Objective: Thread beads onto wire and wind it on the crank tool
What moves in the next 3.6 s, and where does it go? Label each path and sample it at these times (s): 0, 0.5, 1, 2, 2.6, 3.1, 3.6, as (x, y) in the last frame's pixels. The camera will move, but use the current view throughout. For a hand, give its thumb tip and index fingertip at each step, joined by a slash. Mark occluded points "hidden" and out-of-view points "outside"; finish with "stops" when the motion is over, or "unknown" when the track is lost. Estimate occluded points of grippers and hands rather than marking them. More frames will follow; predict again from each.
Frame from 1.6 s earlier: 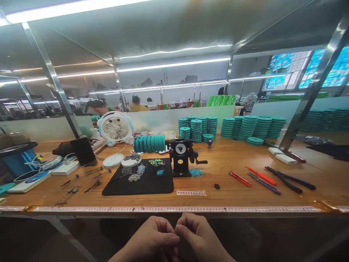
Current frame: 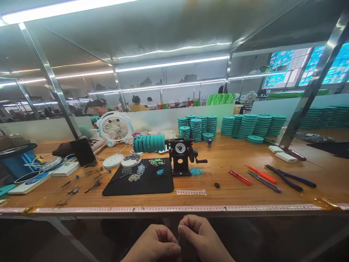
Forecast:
red lighter: (240, 178) (240, 178) (240, 178) (240, 178) (238, 170) (283, 243) (273, 242)
thin dark wire: (178, 238) (175, 238) (177, 239) (182, 219) (210, 216) (259, 253) (262, 243)
left hand: (180, 250)/(175, 249) (178, 251)/(173, 253) (176, 251)/(173, 250) (181, 217)/(182, 222) (211, 213)/(204, 220) (259, 254)/(251, 256) (267, 244)/(257, 247)
right hand: (177, 227)/(181, 235) (174, 231)/(178, 239) (175, 234)/(180, 243) (187, 216)/(186, 227) (237, 168)/(236, 169) (277, 236)/(266, 258) (263, 231)/(262, 248)

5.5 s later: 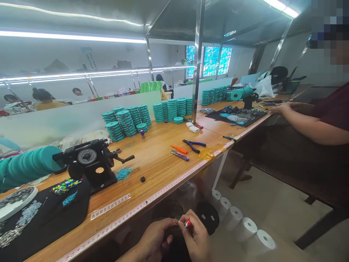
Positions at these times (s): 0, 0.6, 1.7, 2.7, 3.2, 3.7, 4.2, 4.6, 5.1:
red lighter: (189, 226) (181, 231) (179, 213) (159, 162) (161, 167) stops
thin dark wire: (177, 221) (176, 220) (170, 212) (182, 250) (106, 242) (91, 250) outside outside outside
left hand: (176, 222)/(178, 223) (174, 220)/(178, 222) (171, 212)/(171, 219) (179, 243)/(178, 249) (102, 242)/(108, 248) (76, 255)/(85, 252) outside outside outside
right hand: (182, 221)/(180, 229) (182, 226)/(178, 229) (179, 203)/(177, 217) (161, 164)/(160, 165) outside/(97, 258) (101, 257)/(109, 260) outside outside outside

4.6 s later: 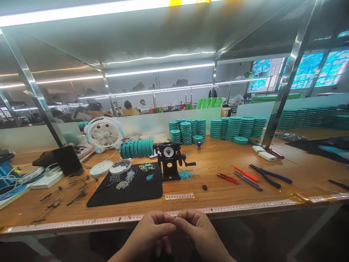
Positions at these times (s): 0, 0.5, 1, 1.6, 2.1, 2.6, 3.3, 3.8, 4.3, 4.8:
thin dark wire: (176, 221) (169, 230) (158, 218) (160, 220) (167, 213) (163, 217) (161, 221) (163, 220) (163, 226) (164, 228)
left hand: (179, 225)/(178, 229) (176, 236)/(169, 245) (157, 215)/(155, 233) (157, 216)/(150, 242) (160, 217)/(157, 240) (163, 218)/(162, 221) (159, 218)/(159, 233) (163, 220)/(164, 229) (159, 221)/(161, 231) (141, 197)/(142, 194)
right hand: (175, 217)/(176, 226) (168, 227)/(173, 237) (161, 221)/(161, 230) (158, 226)/(158, 236) (162, 218)/(161, 233) (162, 219)/(163, 234) (161, 225)/(161, 237) (164, 223)/(166, 239) (168, 228)/(170, 238) (167, 230)/(171, 243)

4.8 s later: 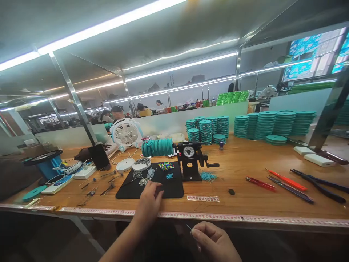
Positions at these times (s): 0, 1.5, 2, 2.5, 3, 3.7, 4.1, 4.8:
thin dark wire: (189, 227) (188, 235) (186, 232) (185, 230) (187, 218) (180, 223) (178, 217) (180, 212)
left hand: (163, 194)/(164, 191) (158, 177)/(155, 181) (155, 174)/(152, 179) (147, 178)/(140, 185) (185, 240)/(181, 252) (178, 221)/(176, 226) (176, 214)/(174, 218) (177, 214)/(174, 217)

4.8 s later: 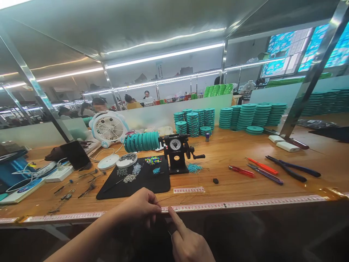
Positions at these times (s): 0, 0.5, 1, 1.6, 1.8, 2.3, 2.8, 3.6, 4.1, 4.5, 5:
thin dark wire: (165, 208) (164, 208) (166, 217) (173, 217) (175, 208) (176, 219) (184, 208) (168, 212) (170, 216) (174, 247) (175, 234)
left hand: (162, 211)/(159, 214) (157, 212)/(157, 215) (160, 217)/(160, 221) (157, 219)/(157, 220) (160, 214)/(157, 216) (173, 222)/(169, 231) (175, 226)/(175, 230) (169, 222)/(174, 222) (169, 223)/(174, 224) (179, 259)/outside (176, 236)/(173, 244)
right hand: (181, 234)/(177, 247) (182, 237)/(176, 248) (174, 228)/(173, 240) (175, 225)/(174, 236) (192, 203)/(186, 201) (176, 225)/(173, 236) (179, 218)/(180, 231) (173, 225)/(169, 235) (175, 228)/(172, 240) (176, 249)/(175, 246) (177, 229)/(181, 237)

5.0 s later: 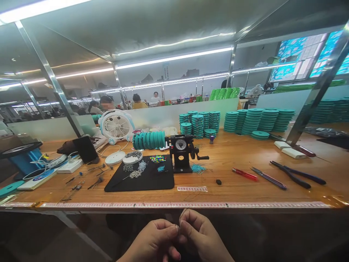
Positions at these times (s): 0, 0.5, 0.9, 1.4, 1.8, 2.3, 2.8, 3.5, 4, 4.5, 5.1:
thin dark wire: (179, 226) (180, 227) (183, 222) (183, 216) (186, 208) (186, 212) (176, 184) (184, 178) (183, 170) (181, 167) (183, 166)
left hand: (180, 226)/(177, 235) (182, 233)/(178, 243) (184, 236)/(179, 244) (184, 232)/(181, 239) (187, 229)/(182, 235) (184, 230)/(179, 236) (174, 187)/(170, 192) (185, 179)/(183, 181) (183, 172)/(182, 178) (180, 174)/(183, 179) (181, 166)/(179, 169)
right hand: (181, 220)/(184, 229) (181, 223)/(182, 230) (182, 227)/(186, 237) (183, 222)/(186, 232) (183, 219)/(187, 231) (185, 217)/(188, 228) (199, 169)/(201, 170) (185, 195)/(182, 202) (192, 160)/(190, 167) (182, 156)/(181, 159) (187, 163)/(190, 167)

